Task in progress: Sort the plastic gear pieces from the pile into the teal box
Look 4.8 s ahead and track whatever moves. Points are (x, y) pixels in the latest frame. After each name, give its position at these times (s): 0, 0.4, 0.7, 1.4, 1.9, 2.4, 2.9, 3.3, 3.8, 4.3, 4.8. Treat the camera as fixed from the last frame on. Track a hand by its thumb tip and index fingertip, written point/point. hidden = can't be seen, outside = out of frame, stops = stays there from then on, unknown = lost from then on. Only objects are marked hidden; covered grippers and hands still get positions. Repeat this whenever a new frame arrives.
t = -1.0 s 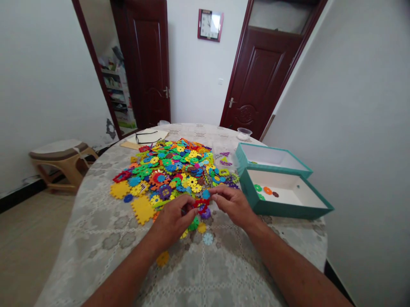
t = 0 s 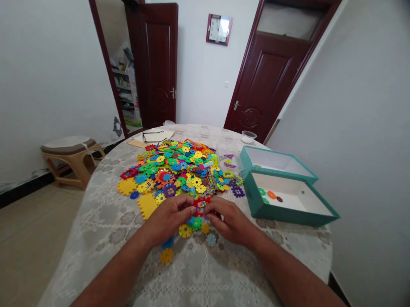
red square frame piece: (201, 205) (260, 151) (264, 167) stops
bunch of green gears: hidden (180, 215) (180, 215) (180, 215) (180, 215) (180, 215) (181, 219) (186, 218) (195, 219) (248, 182) hidden
left hand: (197, 208)/(195, 215) (168, 194)/(168, 195) (154, 199)/(159, 198) (166, 214)/(175, 199) (168, 204)/(175, 199) (168, 206)/(174, 201) (174, 225)/(182, 214) (178, 223)/(183, 215) (190, 222)/(186, 222) (165, 248)/(169, 229) (169, 239)/(174, 228)
right hand: (209, 217)/(203, 217) (253, 170)/(257, 157) (225, 197)/(219, 194) (207, 216)/(201, 211) (203, 219)/(194, 212) (199, 215)/(193, 209) (199, 214)/(194, 208) (199, 216)/(197, 213) (197, 224)/(190, 219) (248, 185)/(245, 178) (243, 189)/(240, 186)

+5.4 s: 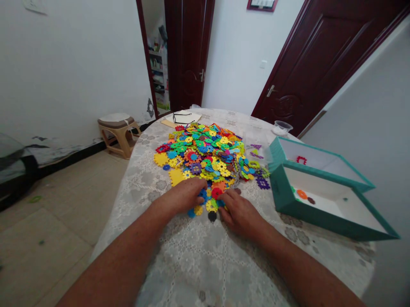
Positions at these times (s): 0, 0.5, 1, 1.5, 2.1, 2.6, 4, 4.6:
bunch of blue and red gears: (211, 194) (215, 197) (216, 197) (218, 198) (230, 195) (298, 184) (302, 190) (302, 190)
bunch of green, yellow and purple gears: hidden hidden hidden hidden hidden (225, 202) (224, 208) (222, 213)
left hand: (202, 200)/(206, 193) (209, 206)/(213, 201) (207, 200)/(212, 198) (210, 201)/(214, 198) (221, 196)/(220, 194) (196, 213)/(201, 202) (211, 204)/(217, 197) (210, 202)/(213, 194)
right hand: (222, 208)/(218, 204) (222, 200)/(217, 191) (222, 199)/(217, 192) (224, 202)/(221, 197) (230, 195)/(225, 190) (306, 177)/(304, 171) (228, 202)/(225, 204) (232, 220)/(224, 211)

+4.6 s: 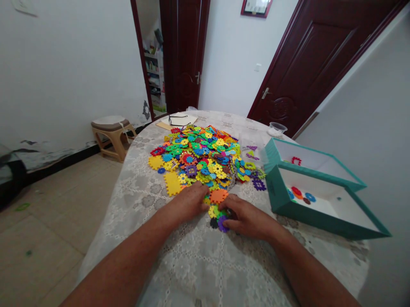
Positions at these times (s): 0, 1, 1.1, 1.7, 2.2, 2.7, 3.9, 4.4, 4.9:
bunch of green, yellow and purple gears: (218, 217) (218, 211) (218, 210) (217, 213) (218, 211) (219, 208) (297, 176) (291, 192) (291, 192)
left hand: (206, 206)/(209, 197) (204, 213)/(207, 210) (204, 213)/(207, 211) (207, 218)/(212, 210) (208, 219)/(212, 211) (208, 212)/(212, 207) (189, 215)/(198, 207) (190, 217)/(194, 212) (206, 218)/(209, 215)
right hand: (228, 223)/(220, 214) (221, 220)/(218, 203) (220, 219)/(217, 200) (221, 220)/(220, 206) (220, 221)/(216, 210) (221, 219)/(214, 204) (294, 178)/(294, 174) (301, 180)/(295, 172) (236, 233)/(232, 225)

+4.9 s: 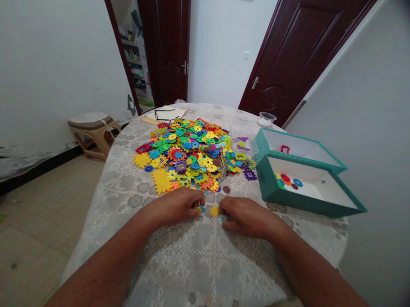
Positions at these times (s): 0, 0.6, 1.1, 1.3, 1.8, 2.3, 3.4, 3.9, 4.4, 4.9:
bunch of small yellow and blue gears: (212, 212) (209, 208) (207, 194) (208, 194) (228, 188) (282, 166) hidden hidden hidden hidden
round orange gear: hidden hidden hidden hidden hidden hidden (173, 190) (173, 190) (178, 196) (196, 197)
stack of mostly yellow square pieces: (161, 181) (161, 181) (161, 181) (161, 181) (161, 181) hidden (168, 188) (158, 173) (158, 179) (159, 185)
left hand: (196, 213)/(200, 210) (198, 206)/(201, 206) (205, 195)/(207, 182) (207, 196)/(208, 184) (211, 192)/(210, 189) (185, 181)/(184, 178) (168, 198)/(165, 180) (155, 194)/(163, 189) (173, 200)/(178, 192) (190, 201)/(196, 192)
right hand: (227, 225)/(223, 217) (219, 218)/(214, 211) (211, 204)/(207, 192) (208, 205)/(204, 194) (226, 190)/(223, 186) (285, 167)/(280, 160) (228, 195)/(230, 196) (223, 189)/(222, 190) (216, 196)/(213, 195) (215, 200)/(211, 201)

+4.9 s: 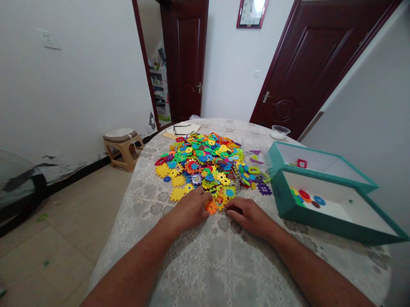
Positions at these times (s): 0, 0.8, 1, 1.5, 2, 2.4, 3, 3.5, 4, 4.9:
round orange gear: (211, 207) (222, 213) (222, 214) (220, 211) (220, 210) (209, 202) (218, 207) (223, 208) (251, 190) hidden
left hand: (206, 212)/(211, 203) (212, 213)/(219, 207) (217, 219)/(221, 205) (214, 216)/(216, 207) (214, 214)/(216, 207) (209, 206)/(208, 209) (215, 212)/(219, 204) (225, 213)/(223, 213) (221, 198)/(214, 197) (185, 200)/(179, 191)
right hand: (229, 212)/(225, 213) (231, 214)/(230, 216) (234, 213)/(235, 217) (231, 205)/(229, 208) (231, 209)/(224, 206) (236, 201)/(231, 202) (245, 194)/(240, 193) (231, 211)/(228, 213) (252, 192)/(249, 188) (245, 201)/(241, 193)

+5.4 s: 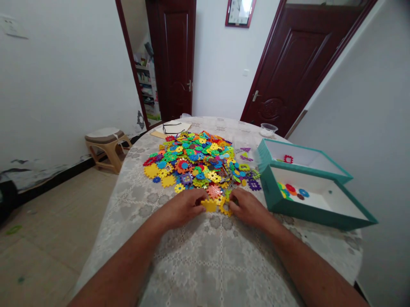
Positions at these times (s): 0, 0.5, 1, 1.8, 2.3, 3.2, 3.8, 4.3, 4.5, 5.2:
stack of mostly yellow square pieces: (209, 205) (214, 209) (215, 211) (213, 206) (209, 206) (208, 207) (209, 210) (209, 211) (205, 208) (209, 209)
left hand: (202, 208)/(204, 206) (208, 213)/(211, 210) (210, 215)/(212, 214) (205, 212)/(208, 207) (203, 213)/(205, 209) (201, 213)/(203, 206) (203, 217)/(207, 209) (203, 216)/(206, 211) (200, 214)/(203, 210) (204, 215)/(206, 212)
right hand: (232, 201)/(232, 204) (232, 195)/(228, 193) (233, 198)/(234, 195) (224, 203)/(214, 196) (225, 209)/(212, 197) (220, 207)/(218, 209) (226, 201)/(223, 194) (225, 207)/(225, 203) (226, 209)/(220, 204) (221, 216)/(212, 210)

